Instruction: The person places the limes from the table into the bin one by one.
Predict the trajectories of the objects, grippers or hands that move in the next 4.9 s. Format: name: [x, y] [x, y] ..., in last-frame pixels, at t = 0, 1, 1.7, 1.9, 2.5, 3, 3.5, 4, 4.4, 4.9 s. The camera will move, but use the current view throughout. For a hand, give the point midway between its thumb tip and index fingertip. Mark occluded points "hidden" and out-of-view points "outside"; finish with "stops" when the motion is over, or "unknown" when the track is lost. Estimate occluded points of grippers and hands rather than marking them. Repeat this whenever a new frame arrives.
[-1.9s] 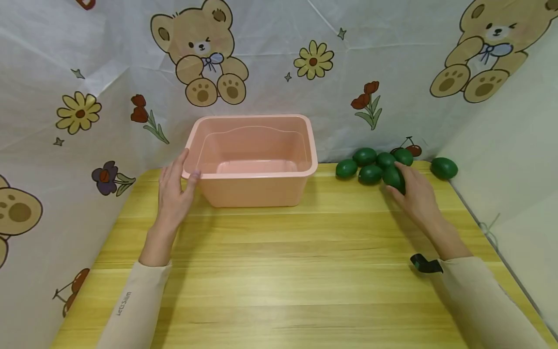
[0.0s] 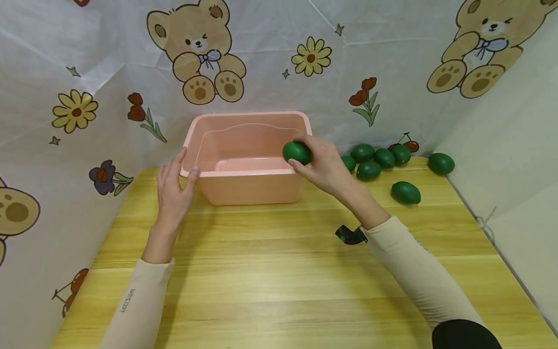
green lime: [297, 152] hidden [237, 168] [237, 168] hidden hidden hidden hidden hidden hidden
green lime: [405, 193] [405, 193] [405, 193] [406, 191] [403, 182] [373, 165] [338, 152] [305, 154] [296, 161] hidden
right hand: [294, 152] [333, 157] [408, 176] [408, 183] [405, 173] [374, 150] [337, 136] [303, 142] [291, 151] [294, 154]

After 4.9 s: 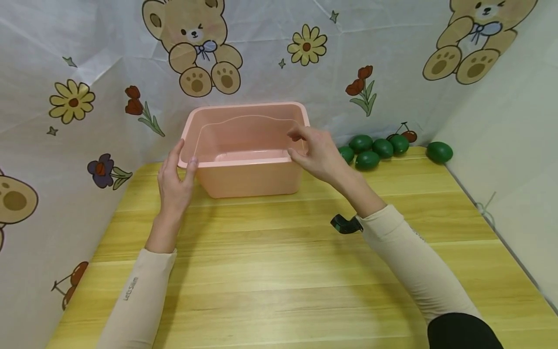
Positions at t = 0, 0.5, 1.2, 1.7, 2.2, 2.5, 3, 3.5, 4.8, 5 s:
green lime: [367, 160] [367, 160] [367, 160] [367, 160] [369, 159] [370, 160] [369, 161] [360, 147] [292, 136] [288, 142]
right hand: [291, 143] [317, 136] [358, 146] [376, 153] [371, 157] [371, 159] [372, 159] [362, 145] [293, 137] [286, 143]

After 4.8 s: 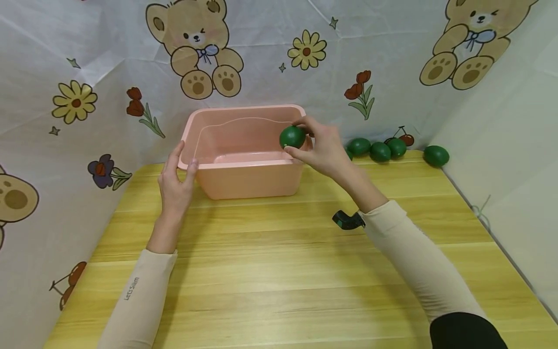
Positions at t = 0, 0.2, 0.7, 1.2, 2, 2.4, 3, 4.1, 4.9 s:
green lime: [348, 155] [348, 155] [348, 155] [348, 155] [348, 155] [348, 155] [341, 156] [339, 146] [319, 128]
right hand: [292, 139] [286, 145] [289, 155] [296, 138] [347, 142] [355, 147] [344, 152] [340, 143] [320, 125]

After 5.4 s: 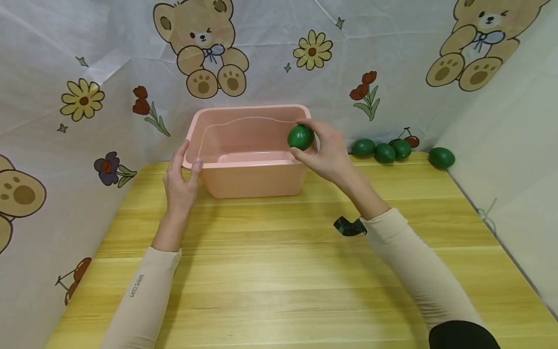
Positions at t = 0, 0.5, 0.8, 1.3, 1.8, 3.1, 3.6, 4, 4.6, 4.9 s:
green lime: [301, 138] [293, 148] [292, 152] hidden hidden hidden hidden hidden hidden hidden
right hand: [298, 137] [289, 147] [291, 153] [296, 143] [345, 133] [423, 152] [447, 157] [453, 156] [444, 152] [439, 154]

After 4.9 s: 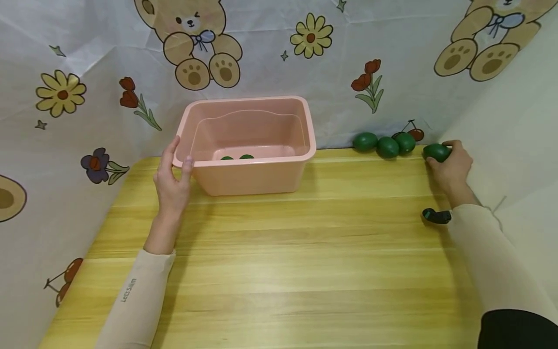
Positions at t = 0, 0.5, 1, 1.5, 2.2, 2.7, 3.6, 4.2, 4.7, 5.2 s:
green lime: [437, 152] [431, 147] [410, 144] [381, 133] [321, 134] [291, 145] hidden hidden hidden hidden
right hand: [445, 148] [439, 141] [417, 138] [386, 128] [326, 129] [293, 140] [305, 134] [349, 131] [380, 134] [395, 140]

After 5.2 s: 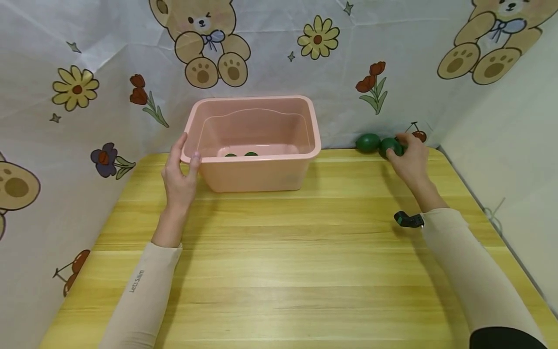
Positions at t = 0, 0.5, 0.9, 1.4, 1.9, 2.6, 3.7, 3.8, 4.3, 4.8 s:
green lime: [391, 148] [389, 145] [388, 151] [388, 160] [381, 166] [359, 148] [303, 135] [300, 138] [296, 149] [296, 149]
right hand: [398, 141] [392, 142] [392, 147] [390, 157] [383, 163] [360, 144] [301, 134] [298, 136] [300, 144] [337, 131]

